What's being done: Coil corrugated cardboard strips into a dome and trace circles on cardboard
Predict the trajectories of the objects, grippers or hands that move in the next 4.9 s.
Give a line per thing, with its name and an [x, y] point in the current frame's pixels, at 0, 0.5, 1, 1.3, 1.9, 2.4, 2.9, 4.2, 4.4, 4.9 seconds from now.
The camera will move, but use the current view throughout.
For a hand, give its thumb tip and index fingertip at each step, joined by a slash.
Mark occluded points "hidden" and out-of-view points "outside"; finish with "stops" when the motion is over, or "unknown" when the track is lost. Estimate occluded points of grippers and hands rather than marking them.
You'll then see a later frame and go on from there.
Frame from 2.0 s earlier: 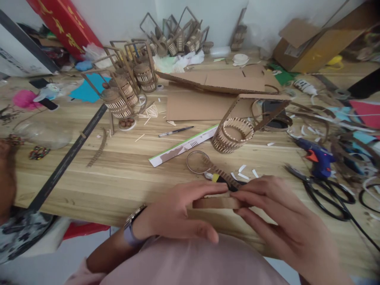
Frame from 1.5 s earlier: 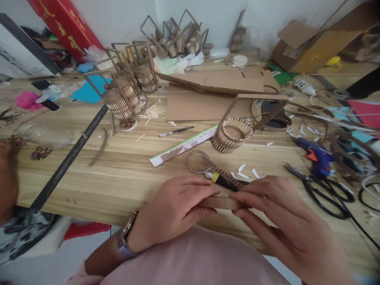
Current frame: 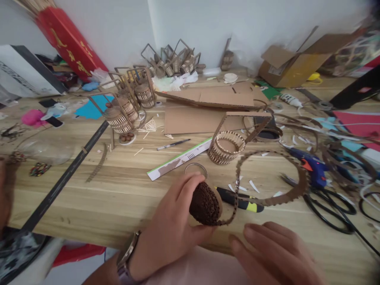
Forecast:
coiled corrugated cardboard strip: [205, 204] [205, 195] [204, 196] [204, 195] [202, 198] [183, 202] [191, 212] [199, 217] stops
thin roll of double-sided tape: [195, 173] [195, 173] [195, 173] [195, 173] [195, 173] [196, 174] [190, 174] [192, 176] [194, 178] [184, 177]
left hand: [207, 218]/[207, 178] [200, 204]/[209, 178] [204, 204]/[220, 192] [214, 208]/[220, 188] [210, 211]/[216, 192] [187, 214]/[185, 179] [192, 238]/[198, 195] [203, 243]/[206, 196] [205, 246]/[210, 200] [206, 245]/[208, 198]
right hand: [250, 244]/[227, 240] [220, 209]/[218, 207] [218, 204]/[213, 204] [216, 204]/[212, 205] [210, 205]/[205, 202] [204, 186]/[200, 183] [203, 181]/[198, 180] [215, 179]/[212, 183] [215, 181]/[212, 183] [236, 172]/[234, 173]

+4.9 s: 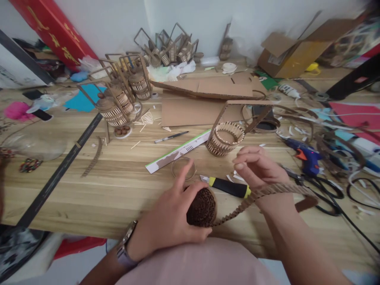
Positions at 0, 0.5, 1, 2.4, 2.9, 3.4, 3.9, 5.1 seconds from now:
coiled corrugated cardboard strip: [202, 207] [206, 199] [208, 202] [214, 212] [208, 203] [204, 197] [204, 200] [206, 200]
small white piece of tape: [236, 170] [234, 198] [226, 197] [228, 210] [222, 202] [219, 197] [220, 200] [222, 198]
left hand: [207, 232]/[208, 188] [213, 221]/[214, 180] [216, 225]/[217, 182] [221, 237]/[222, 189] [211, 222]/[223, 193] [207, 212]/[220, 189] [206, 213]/[220, 192] [206, 213]/[220, 187]
right hand: [237, 162]/[235, 163] [234, 200]/[230, 202] [224, 208]/[224, 198] [230, 200]/[229, 194] [226, 203]/[224, 197] [225, 201]/[221, 206] [224, 203]/[220, 209] [230, 204]/[225, 206]

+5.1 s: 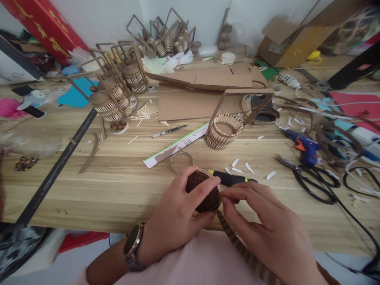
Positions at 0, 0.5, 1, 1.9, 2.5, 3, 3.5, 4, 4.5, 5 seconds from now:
coiled corrugated cardboard strip: [204, 192] [209, 198] [208, 198] [208, 197] [217, 205] [212, 195] [208, 185] [211, 191] [214, 189] [213, 198]
small white piece of tape: [220, 190] [250, 181] [270, 176] hidden hidden hidden hidden hidden hidden hidden
left hand: [203, 206]/[218, 179] [206, 212]/[210, 174] [204, 212]/[211, 174] [209, 213]/[211, 175] [210, 216]/[223, 185] [199, 200]/[225, 182] [204, 190]/[208, 161] [206, 196]/[222, 183] [209, 195]/[216, 172] [208, 200]/[226, 188]
right hand: [228, 196]/[223, 198] [239, 188]/[238, 196] [277, 170]/[278, 170] [246, 202]/[252, 204] [228, 188]/[234, 196] [223, 192]/[225, 201] [214, 191]/[224, 213] [220, 194]/[239, 216] [218, 193]/[231, 215] [218, 202]/[233, 221]

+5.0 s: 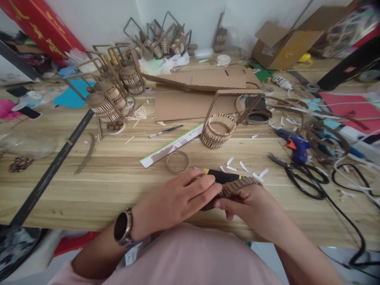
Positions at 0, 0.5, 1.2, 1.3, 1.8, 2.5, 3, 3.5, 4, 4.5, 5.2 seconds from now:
coiled corrugated cardboard strip: [207, 195] [207, 184] [209, 175] [209, 175] [210, 189] [212, 183] [206, 177] [206, 184] [206, 181] [231, 136] [223, 123]
left hand: [202, 196]/[219, 185] [202, 188]/[208, 165] [211, 187]/[205, 152] [210, 184]/[206, 152] [202, 189]/[220, 178] [204, 185]/[222, 176] [205, 188]/[211, 161] [203, 195]/[213, 167] [205, 187]/[223, 173] [208, 179]/[221, 146] [206, 189]/[217, 169]
right hand: [212, 198]/[226, 216] [205, 191]/[224, 211] [209, 177]/[223, 197] [207, 180]/[220, 199] [214, 186]/[232, 203] [215, 192]/[220, 200] [213, 186]/[211, 176] [217, 179]/[218, 178] [216, 183]/[216, 182] [238, 139]/[247, 151] [237, 123]/[235, 130]

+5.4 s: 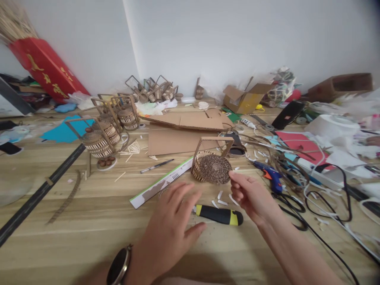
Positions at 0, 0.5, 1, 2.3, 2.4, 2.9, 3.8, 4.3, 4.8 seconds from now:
coiled corrugated cardboard strip: [214, 169] [202, 216] [197, 221] [156, 229] [157, 232] [172, 241] [174, 219] [180, 224] [175, 216]
thin roll of double-sided tape: [169, 198] [169, 198] [169, 198] [170, 198] [169, 199] [176, 199] [170, 198] [176, 203] [161, 195]
left hand: [203, 221]/[203, 194] [208, 241]/[213, 197] [213, 244]/[205, 202] [169, 243]/[166, 210] [169, 249]/[167, 212] [181, 280]/[186, 225] [188, 234]/[178, 198] [190, 257]/[184, 201] [188, 234]/[175, 194]
right hand: [222, 169]/[235, 186] [205, 217]/[219, 230] [207, 230]/[206, 216] [178, 212]/[174, 212] [174, 210]/[170, 212] [187, 203]/[183, 192] [198, 203]/[195, 197] [192, 214]/[193, 220] [190, 230]/[185, 224]

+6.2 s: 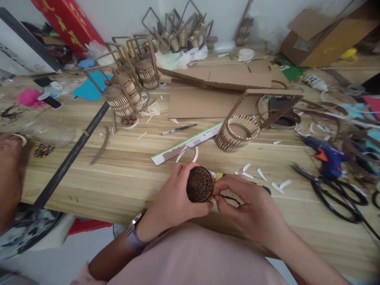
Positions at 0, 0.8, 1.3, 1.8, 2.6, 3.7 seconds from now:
coiled corrugated cardboard strip: [200, 184] [193, 180] [197, 177] [202, 179] [211, 181] [210, 186]
thin roll of double-sided tape: [187, 157] [189, 154] [191, 153] [196, 155] [207, 160] [209, 159]
black scissors: [329, 191] [331, 187] [322, 197] [259, 215] [260, 219] [305, 192]
left hand: [206, 203]/[201, 169] [201, 189]/[194, 164] [208, 191]/[196, 162] unknown
right hand: [223, 195]/[216, 200] [339, 197]/[318, 186] [318, 202]/[318, 203] [237, 225]/[234, 195] [239, 230]/[234, 196] [297, 191]/[298, 182]

